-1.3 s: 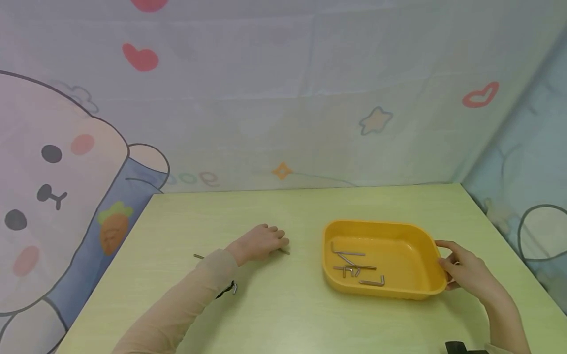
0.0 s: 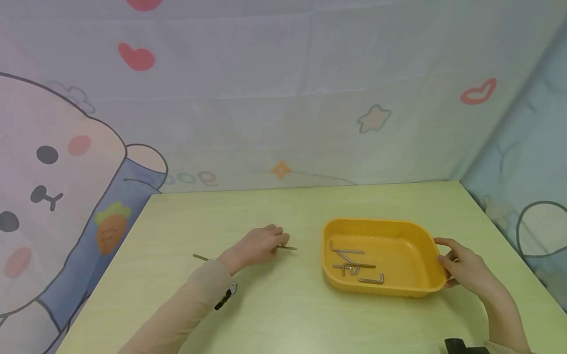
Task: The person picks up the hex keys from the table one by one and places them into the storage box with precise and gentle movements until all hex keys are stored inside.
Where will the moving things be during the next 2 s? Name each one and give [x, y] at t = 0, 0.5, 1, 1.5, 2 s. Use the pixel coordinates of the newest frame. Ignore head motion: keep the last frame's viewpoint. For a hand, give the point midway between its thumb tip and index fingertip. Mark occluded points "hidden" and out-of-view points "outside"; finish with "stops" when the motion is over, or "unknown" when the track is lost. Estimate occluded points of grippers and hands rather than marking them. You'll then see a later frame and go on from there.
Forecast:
long bronze-colored hex key: [283, 247] [283, 244] [291, 243] [310, 240] [333, 235]
left hand: [276, 241] [276, 240] [281, 238] [300, 235] [321, 231]

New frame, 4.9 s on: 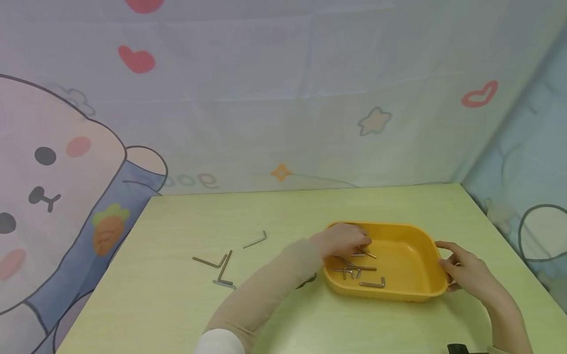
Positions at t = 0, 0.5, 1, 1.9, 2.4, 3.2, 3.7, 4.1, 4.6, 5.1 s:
left hand: [354, 246] [351, 244] [345, 239] [329, 237] [308, 231] [277, 228] [263, 231] [257, 236] stops

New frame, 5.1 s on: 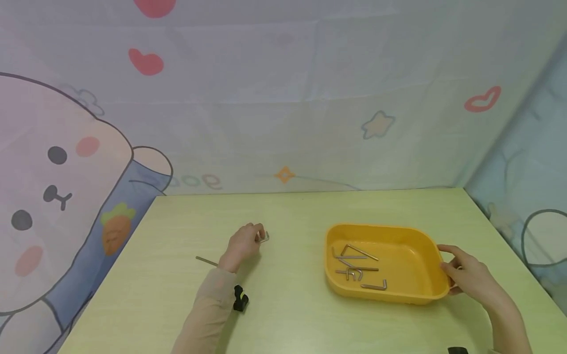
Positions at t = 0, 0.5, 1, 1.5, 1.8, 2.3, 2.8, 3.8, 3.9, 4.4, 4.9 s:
thin silver hex key: [264, 240] [263, 238] [261, 232] [268, 230] [273, 231] [285, 230] [301, 234] [341, 243] [347, 245] [365, 259] [377, 267]
left hand: [259, 237] [261, 236] [259, 231] [264, 230] [269, 231] [281, 230] [297, 231] [332, 242] [336, 244] [353, 256] [367, 262]

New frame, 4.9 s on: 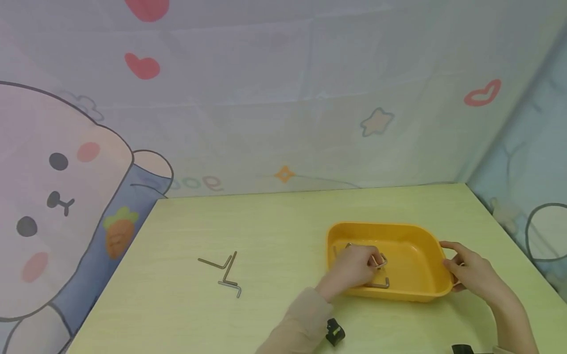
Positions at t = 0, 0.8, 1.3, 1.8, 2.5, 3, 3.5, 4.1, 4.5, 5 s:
thin silver hex key: [379, 265] [385, 271] [386, 275] stops
left hand: [369, 261] [377, 264] [374, 264] [381, 263] [372, 256] [357, 255] [341, 258] [321, 265] [307, 272] [285, 278]

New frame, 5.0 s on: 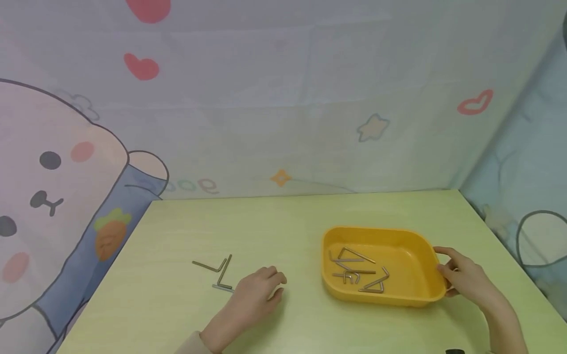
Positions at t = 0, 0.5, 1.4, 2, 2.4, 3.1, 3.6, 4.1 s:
left hand: [281, 281] [260, 284] [240, 284] [238, 286] [239, 285] [237, 284] [243, 284] [254, 273]

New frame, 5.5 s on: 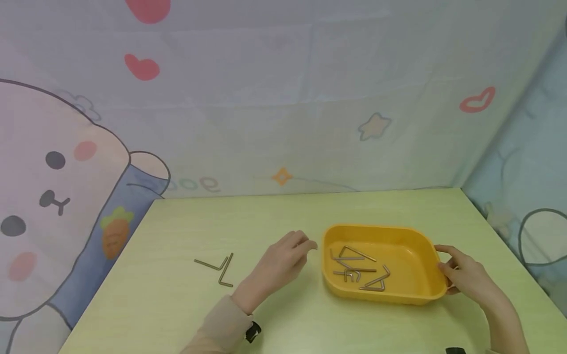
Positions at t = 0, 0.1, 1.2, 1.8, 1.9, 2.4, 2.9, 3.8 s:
left hand: [306, 245] [312, 241] [344, 236] [341, 238] [341, 240] [339, 241] [342, 237] [335, 233]

